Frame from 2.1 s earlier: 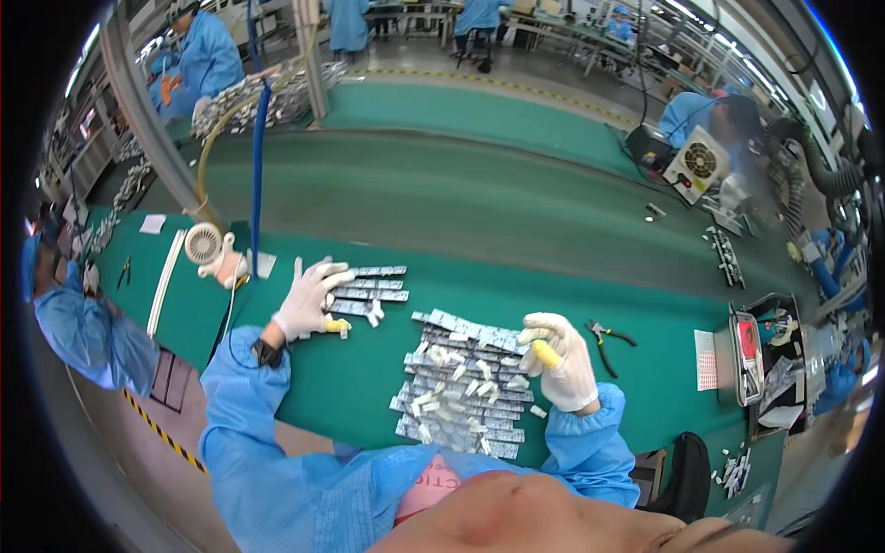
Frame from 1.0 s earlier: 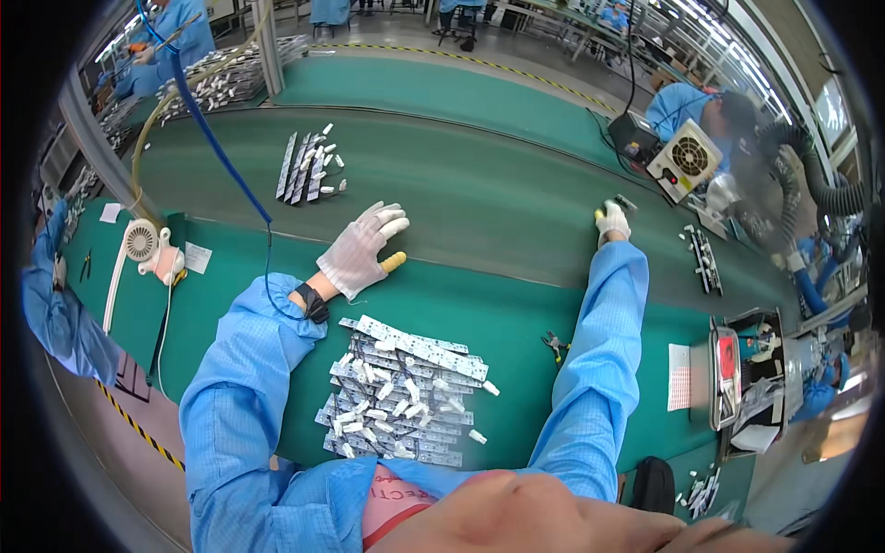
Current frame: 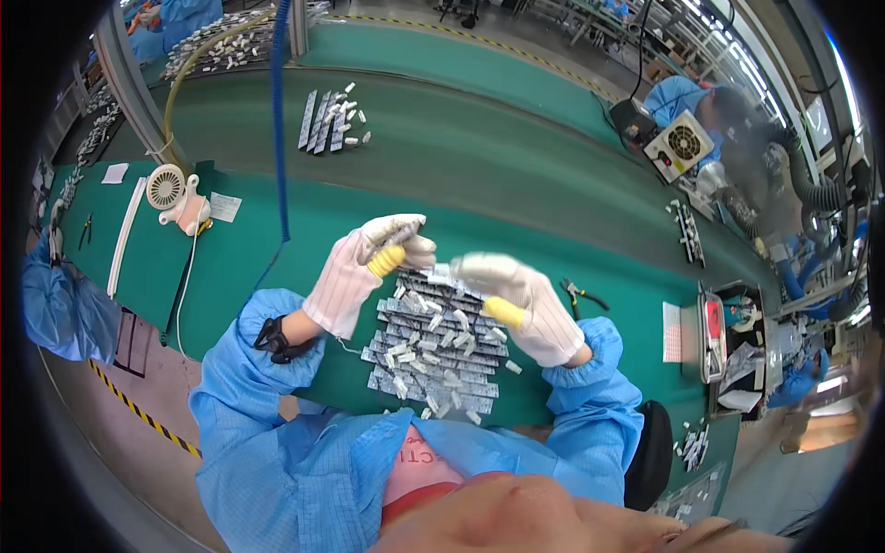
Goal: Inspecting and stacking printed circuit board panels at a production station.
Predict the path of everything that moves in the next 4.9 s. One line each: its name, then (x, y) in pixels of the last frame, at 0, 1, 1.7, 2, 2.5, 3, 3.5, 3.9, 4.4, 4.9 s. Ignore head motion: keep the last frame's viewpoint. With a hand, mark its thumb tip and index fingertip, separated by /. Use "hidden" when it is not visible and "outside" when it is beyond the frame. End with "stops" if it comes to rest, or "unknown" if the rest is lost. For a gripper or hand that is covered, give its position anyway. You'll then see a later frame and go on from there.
small single circuit board: (412, 231) (465, 325) (466, 345) (466, 341) (741, 276) (770, 361) hidden hidden hidden hidden
bunch of circuit board panels with white connectors: (687, 232) (687, 232) (687, 232) (687, 232) (687, 232) (687, 232) (687, 232) (687, 232) (670, 220) (627, 201)
left hand: (407, 255)/(423, 232) (441, 348)/(448, 302) (432, 362)/(445, 322) (435, 361)/(442, 316) (346, 225)/(354, 207) (346, 229)/(354, 208) (343, 232)/(353, 210) (350, 235)/(359, 212) (353, 243)/(362, 218) (358, 243)/(366, 220)
right hand: (477, 312)/(470, 260) (479, 336)/(478, 301) (485, 359)/(484, 320) (482, 354)/(479, 311) (756, 301)/(756, 290) (768, 369)/(770, 365) (760, 355)/(761, 357) (725, 257)/(737, 249) (651, 235)/(679, 231) (620, 227)/(624, 218)

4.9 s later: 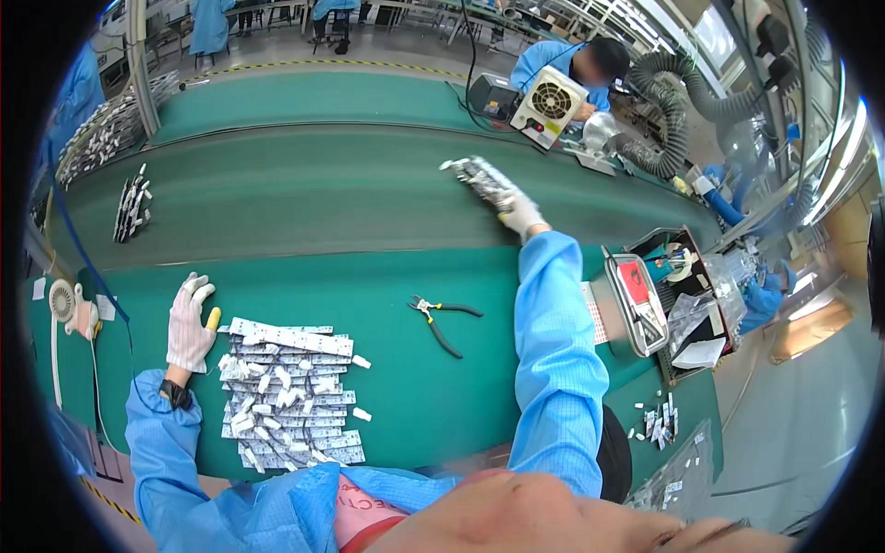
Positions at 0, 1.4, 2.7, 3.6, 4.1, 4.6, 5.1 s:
bunch of circuit board panels with white connectors: (488, 184) (300, 280) (311, 296) stops
long circuit board panel with three wires: hidden hidden (257, 335) (255, 342) (254, 342) (249, 343) (256, 384)
left hand: (209, 317)/(206, 294) (226, 309)/(218, 288) (216, 377)/(210, 330) (208, 376)/(204, 335) (203, 374)/(202, 334) (209, 383)/(201, 336) (203, 420)/(196, 371)
right hand: (493, 214)/(496, 203) (343, 293)/(319, 275) (330, 323)/(334, 295) (338, 320)/(340, 297) (342, 317)/(345, 294) (336, 331)/(336, 299) (353, 365)/(365, 329)

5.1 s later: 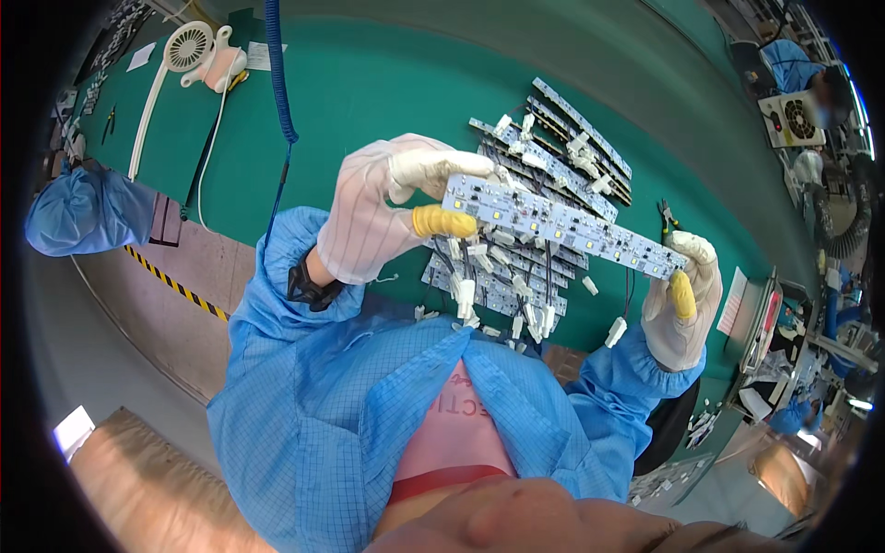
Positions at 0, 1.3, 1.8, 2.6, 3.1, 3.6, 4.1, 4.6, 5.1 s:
long circuit board panel with three wires: (570, 225) (554, 211) (565, 211) (548, 208) (545, 195) (551, 193) (545, 184) (540, 194) (544, 198)
left hand: (475, 243)/(476, 169) (450, 190)/(444, 132) (411, 134)/(416, 113) (469, 235)/(462, 146) (432, 163)/(435, 113) (425, 147)/(425, 102) (448, 158)/(447, 110) (447, 191)/(457, 138) (410, 141)/(441, 101)
right hand: (686, 270)/(681, 231) (656, 261)/(658, 227) (639, 279)/(644, 225) (658, 239)/(644, 199) (660, 265)/(645, 210) (652, 255)/(643, 205) (654, 230)/(639, 199) (658, 230)/(636, 197) (637, 284)/(621, 222)

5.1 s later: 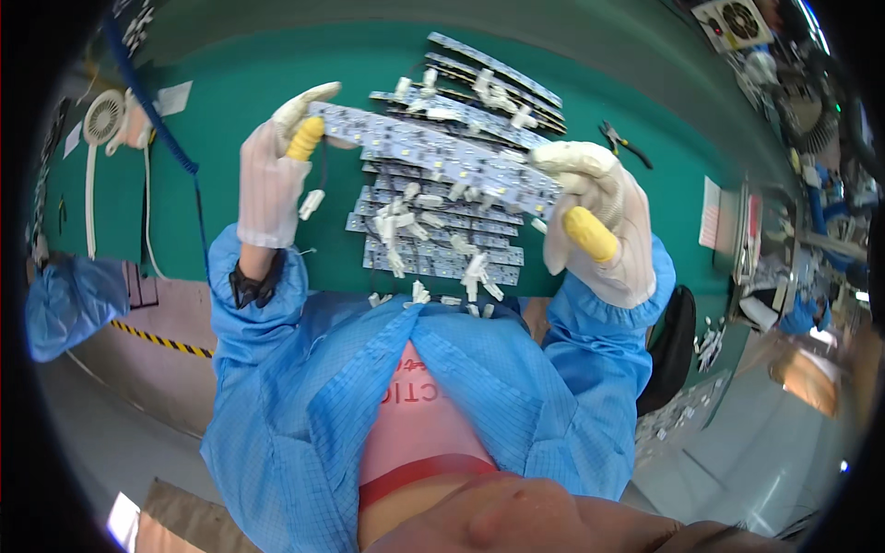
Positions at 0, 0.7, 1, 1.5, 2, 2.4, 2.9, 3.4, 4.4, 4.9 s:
long circuit board panel with three wires: (431, 151) (454, 122) (443, 140) (433, 140) (296, 98) (263, 107) stops
long circuit board panel with three wires: (498, 65) (498, 65) (498, 65) (498, 65) (498, 65) (503, 45) (530, 62) (444, 147) (427, 159) (419, 150)
left hand: (309, 138)/(328, 89) (327, 162)/(328, 125) (305, 146)/(315, 108) (289, 137)/(323, 125) (218, 108)/(230, 89) (249, 102)/(250, 64) (356, 147)/(334, 79) (360, 192)/(360, 112) (354, 202)/(346, 129) (305, 175)/(321, 118)
right hand: (570, 216)/(543, 153) (587, 131)/(551, 119) (572, 171)/(548, 163) (581, 132)/(548, 153) (553, 100)/(556, 77) (598, 95)/(604, 75) (608, 105)/(616, 94) (609, 147)/(598, 124) (626, 183)/(598, 126) (613, 165)/(579, 129)

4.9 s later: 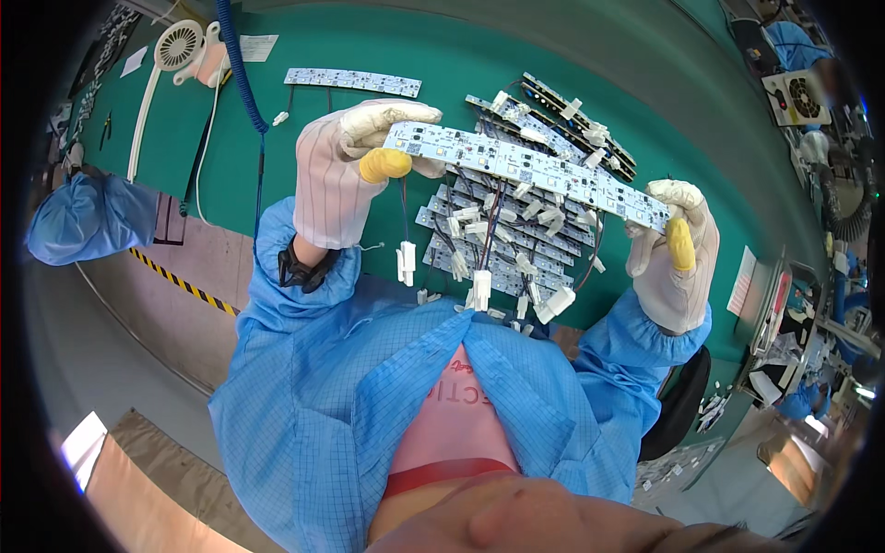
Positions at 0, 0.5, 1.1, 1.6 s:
long circuit board panel with three wires: (532, 166) (511, 167) (509, 160) (521, 162)
left hand: (413, 158)/(425, 107) (379, 146)/(384, 88) (380, 116)/(380, 78) (443, 175)/(433, 107)
right hand: (683, 219)/(655, 178) (649, 229)/(641, 186) (641, 225)/(635, 178) (667, 211)/(634, 153)

